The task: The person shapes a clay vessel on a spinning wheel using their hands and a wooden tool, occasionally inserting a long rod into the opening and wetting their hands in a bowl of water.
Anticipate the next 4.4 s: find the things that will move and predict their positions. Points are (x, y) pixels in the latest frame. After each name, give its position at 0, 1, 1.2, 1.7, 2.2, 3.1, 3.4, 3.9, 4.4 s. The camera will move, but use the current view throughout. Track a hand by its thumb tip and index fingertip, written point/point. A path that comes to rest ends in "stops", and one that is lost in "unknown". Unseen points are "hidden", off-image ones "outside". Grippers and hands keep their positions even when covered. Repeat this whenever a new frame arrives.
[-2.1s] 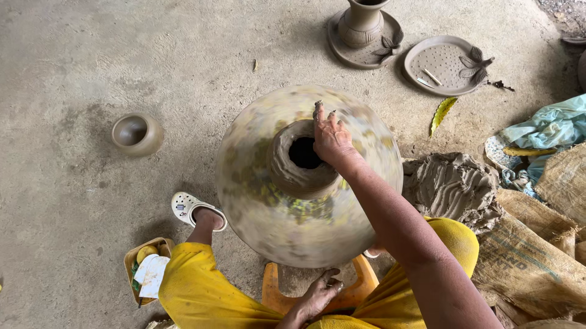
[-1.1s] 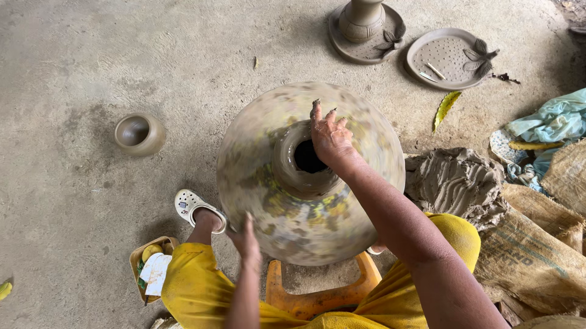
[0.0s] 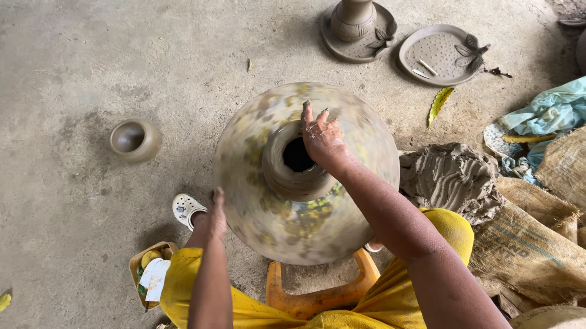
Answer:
left hand: (228, 193)/(212, 193) (340, 275)/(334, 264) (343, 278)/(338, 267) (340, 285)/(337, 270) (248, 191)/(244, 178) (231, 204)/(215, 213) (335, 269)/(345, 265) (334, 280)/(338, 274) (230, 195)/(215, 198)
right hand: (311, 134)/(309, 103) (316, 134)/(305, 96) (316, 135)/(303, 97) (313, 130)/(301, 94) (321, 133)/(306, 95) (312, 132)/(305, 98) (310, 132)/(304, 101) (316, 132)/(311, 101) (314, 131)/(309, 102)

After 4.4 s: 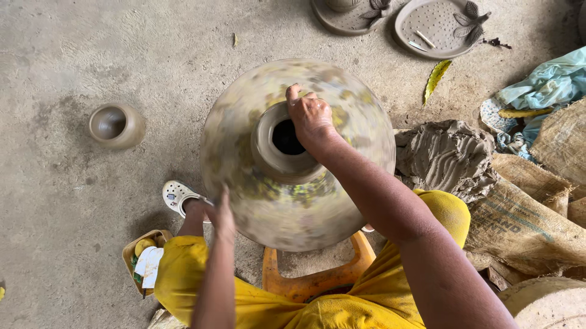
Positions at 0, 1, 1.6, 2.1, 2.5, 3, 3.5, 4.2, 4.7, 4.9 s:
round paint-stained pottery wheel: (298, 156) (299, 160) (299, 163) (297, 156) (294, 155) (293, 157) (288, 155) (284, 142) stops
left hand: (222, 188)/(206, 191) (297, 250)/(304, 244) (258, 232)/(251, 226) (241, 235)/(250, 228) (215, 222)/(229, 207) (271, 232)/(271, 236) (326, 264)/(323, 254) (311, 263)/(308, 253) stops
right hand: (306, 118)/(300, 86) (309, 121)/(299, 89) (303, 120)/(301, 91) (305, 118)/(303, 93) (306, 118)/(304, 92) (304, 122)/(306, 94) (297, 123)/(307, 101) (442, 129)/(442, 114) (459, 144)/(461, 141) (422, 166)/(444, 148)

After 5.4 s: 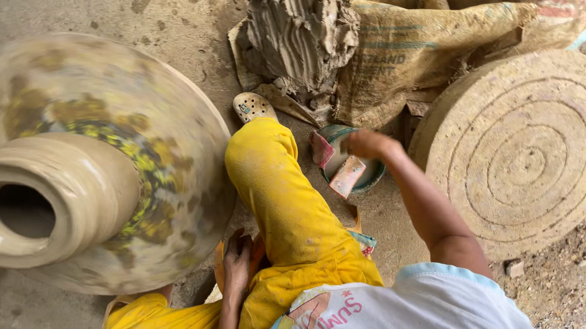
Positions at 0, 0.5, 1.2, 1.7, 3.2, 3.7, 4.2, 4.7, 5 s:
clay-smeared red cloth strip: (321, 149) (321, 149) (321, 149) (321, 149) (334, 158) (341, 169) (334, 170) stops
left hand: (247, 242)/(242, 228) (246, 241)/(241, 227) (244, 235)/(236, 221) (246, 235)/(236, 221) (227, 270)/(210, 233) (253, 287)/(234, 241) (256, 283)/(237, 239) (256, 282)/(239, 238) (259, 283)/(244, 240)
right hand: (351, 145)/(354, 143) (346, 153)/(345, 154) (341, 149)/(345, 154) (346, 149)/(348, 152) (333, 152)/(334, 152) (343, 142)/(341, 151) (337, 150)/(338, 150) (336, 148)/(335, 152) (341, 145)/(337, 149)

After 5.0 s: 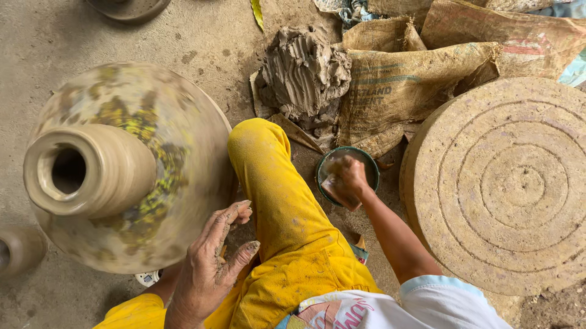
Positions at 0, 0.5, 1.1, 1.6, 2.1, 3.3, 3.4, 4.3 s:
round paint-stained pottery wheel: (131, 168) (131, 168) (131, 168) (131, 168) (131, 168) (166, 162) (169, 162) (178, 160)
clay-smeared red cloth strip: (337, 186) (346, 182) (390, 181) (408, 158) (374, 103) outside outside outside
left hand: (255, 242)/(243, 204) (285, 229)/(280, 192) (387, 179)/(391, 172) (419, 173)/(422, 150) (388, 67)/(387, 48) (196, 242)/(187, 262) (200, 239)/(189, 260) (168, 249)/(156, 254)
right hand: (341, 161)/(338, 165) (352, 163)/(358, 156) (363, 196)/(375, 195) (349, 190)/(348, 179) (356, 176)/(359, 163) unknown

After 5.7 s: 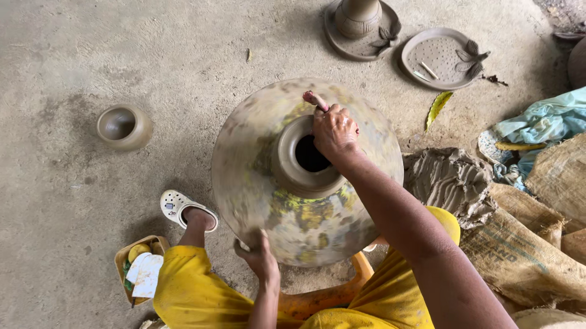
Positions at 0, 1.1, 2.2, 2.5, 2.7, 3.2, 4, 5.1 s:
left hand: (257, 232)/(231, 238) (353, 282)/(348, 271) (222, 180)/(207, 177) (301, 252)/(310, 254) (345, 288)/(344, 272) (321, 285)/(320, 267) (297, 259)/(289, 251) (264, 240)/(243, 238)

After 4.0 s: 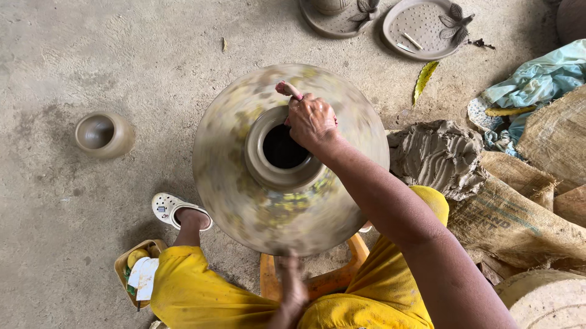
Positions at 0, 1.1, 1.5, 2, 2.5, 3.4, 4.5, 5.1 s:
left hand: (289, 250)/(283, 241) (255, 234)/(236, 233) (226, 220)/(216, 225) (251, 245)/(239, 241) (208, 205)/(204, 199) (289, 260)/(296, 248) (328, 268)/(329, 261) (328, 267)/(328, 261)

